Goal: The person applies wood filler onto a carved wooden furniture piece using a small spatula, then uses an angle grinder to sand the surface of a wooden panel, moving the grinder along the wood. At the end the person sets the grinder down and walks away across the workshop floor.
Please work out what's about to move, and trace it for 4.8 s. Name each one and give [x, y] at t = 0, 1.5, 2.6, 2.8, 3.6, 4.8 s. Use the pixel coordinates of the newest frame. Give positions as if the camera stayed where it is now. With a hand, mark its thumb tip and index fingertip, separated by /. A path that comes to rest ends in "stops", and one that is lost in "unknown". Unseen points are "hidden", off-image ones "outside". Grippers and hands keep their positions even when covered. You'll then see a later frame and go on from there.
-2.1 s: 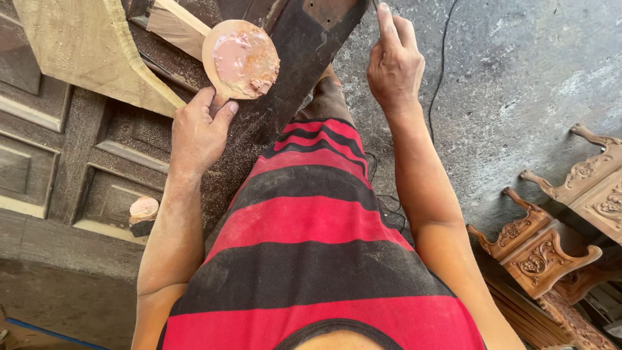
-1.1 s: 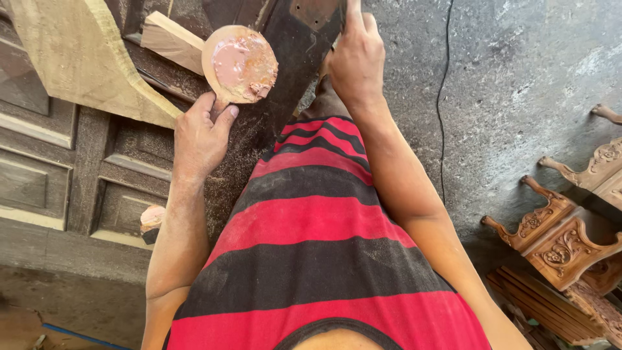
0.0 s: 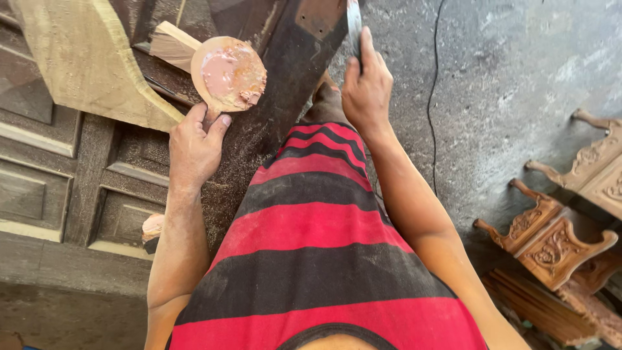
round wooden paddle with pink filler: [229, 75] [237, 81] [251, 84] [248, 80] [246, 88] [280, 53]
narrow metal spatula: [354, 27] [348, 20] [350, 22] [346, 33] [353, 43] outside
left hand: [227, 116]/[215, 114] [234, 122]/[224, 118] [249, 124]/[237, 118] [247, 123]/[237, 118] [245, 126]/[233, 126] [300, 90]/[290, 94]
right hand: [353, 56]/[368, 20] [339, 58]/[358, 9] [347, 63]/[360, 20] [346, 54]/[356, 14] [354, 71]/[365, 30] outside

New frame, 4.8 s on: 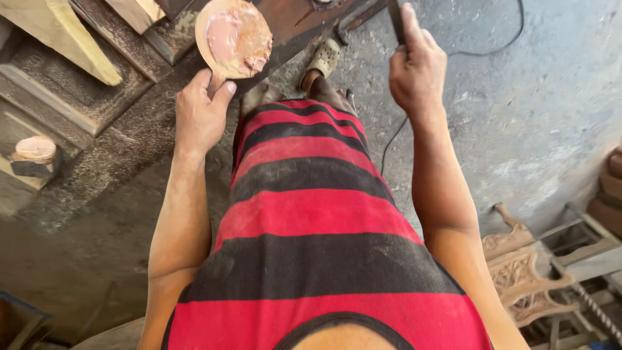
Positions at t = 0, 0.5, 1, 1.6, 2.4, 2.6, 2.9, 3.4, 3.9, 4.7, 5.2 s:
round wooden paddle with pink filler: [234, 38] outside outside outside hidden hidden hidden hidden hidden hidden hidden
narrow metal spatula: [396, 17] outside outside outside hidden hidden hidden hidden hidden hidden hidden
left hand: [230, 85]/[221, 84] [248, 54]/[238, 57] [149, 22]/[145, 32] outside unknown
right hand: [397, 53]/[394, 12] [418, 30]/outside outside outside outside unknown

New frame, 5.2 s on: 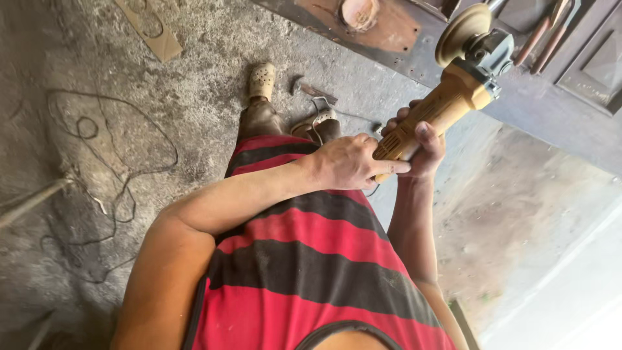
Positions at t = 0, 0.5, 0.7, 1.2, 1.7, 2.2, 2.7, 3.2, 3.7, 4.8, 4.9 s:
yellow angle grinder: [450, 100] [392, 101] [364, 91] [365, 83] [362, 83] [369, 75] [370, 61] [366, 74] [367, 79] [372, 82] [376, 79]
left hand: [380, 180]/[410, 169] [353, 129]/[348, 124] [351, 118]/[353, 127] [358, 115]/[364, 123] [360, 114]/[365, 122] [362, 109]/[365, 120] [367, 99]/[370, 117] [364, 109]/[368, 117] [361, 112]/[368, 122] [369, 113]/[377, 130] [374, 112]/[384, 128]
right hand: [423, 129]/[418, 103] [359, 142]/[360, 127] [340, 141]/[340, 121] [343, 135]/[348, 118] [346, 139]/[350, 123] [347, 128]/[353, 113] [351, 123]/[354, 110] [347, 130]/[353, 110] [345, 130]/[352, 112] [356, 136]/[361, 119] [361, 134]/[366, 118]

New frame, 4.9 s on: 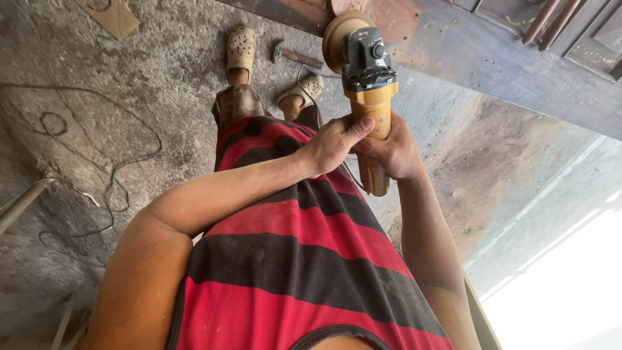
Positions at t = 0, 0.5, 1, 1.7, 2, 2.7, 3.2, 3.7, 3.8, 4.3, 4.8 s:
yellow angle grinder: [370, 100] [376, 98] [382, 94] [377, 95] [380, 96] [388, 82] [391, 80] [385, 79] [391, 80] [365, 101] [377, 102]
left hand: [368, 117]/[377, 124] [379, 115]/[389, 118] [381, 113]/[390, 120] [378, 113]/[388, 121] [379, 115]/[388, 120] [383, 102]/[391, 110] [387, 98]/[394, 107] [383, 98]/[392, 106] [386, 98]/[397, 110] [365, 121]/[372, 131] [374, 120]/[378, 128]
right hand: [355, 139]/[358, 116] [366, 140]/[366, 114] [369, 136]/[368, 109] [365, 137]/[365, 113] [368, 138]/[366, 113] [366, 120]/[372, 102] [369, 117]/[375, 99] [365, 119]/[370, 100] [371, 118]/[378, 99] [354, 141]/[356, 116] [359, 139]/[362, 115]

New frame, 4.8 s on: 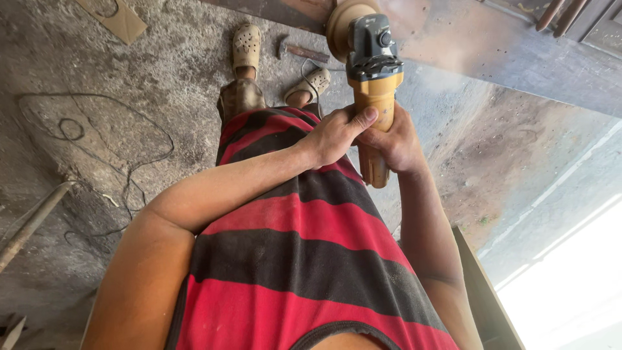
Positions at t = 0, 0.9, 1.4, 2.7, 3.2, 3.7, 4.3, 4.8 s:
yellow angle grinder: [374, 91] [370, 92] [359, 90] [387, 72] [409, 86] [363, 99] [375, 102] [373, 100]
left hand: [371, 109]/[377, 117] [367, 109]/[375, 118] [357, 107]/[367, 116] [383, 93]/[389, 110] [407, 103]/[396, 122] [365, 119]/[365, 131] [375, 118]/[370, 133] [377, 119]/[375, 132]
right hand: [357, 129]/[360, 105] [351, 128]/[353, 107] [345, 127]/[346, 103] [366, 110]/[370, 95] [386, 124]/[385, 109] [349, 138]/[351, 115] [358, 136]/[358, 112] [358, 137]/[359, 116]

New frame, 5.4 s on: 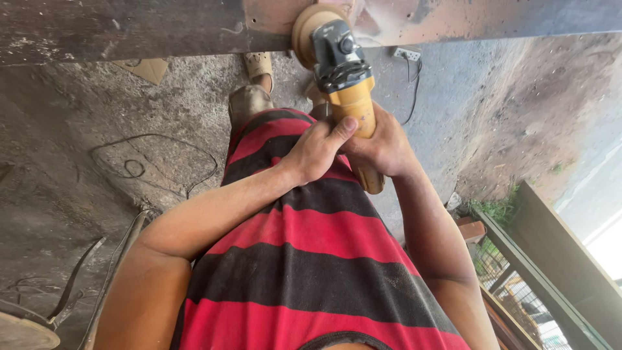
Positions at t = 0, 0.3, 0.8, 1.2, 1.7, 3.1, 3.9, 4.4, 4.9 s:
yellow angle grinder: [350, 98] [352, 97] [362, 95] [357, 92] [366, 89] [377, 59] [350, 58] [365, 65] [350, 88]
left hand: [352, 119]/[362, 129] [354, 119]/[363, 126] [363, 114]/[372, 124] [358, 113]/[367, 119] [368, 107]/[375, 125] [374, 80]/[386, 98] [343, 82]/[353, 93] [361, 87]/[366, 106] [343, 101]/[336, 127]
right hand: [343, 140]/[345, 112] [342, 137]/[344, 108] [351, 135]/[351, 111] [345, 132]/[348, 106] [356, 131]/[352, 103] [361, 104]/[366, 81] [339, 105]/[339, 83] [349, 108]/[354, 87] [319, 116]/[329, 101]

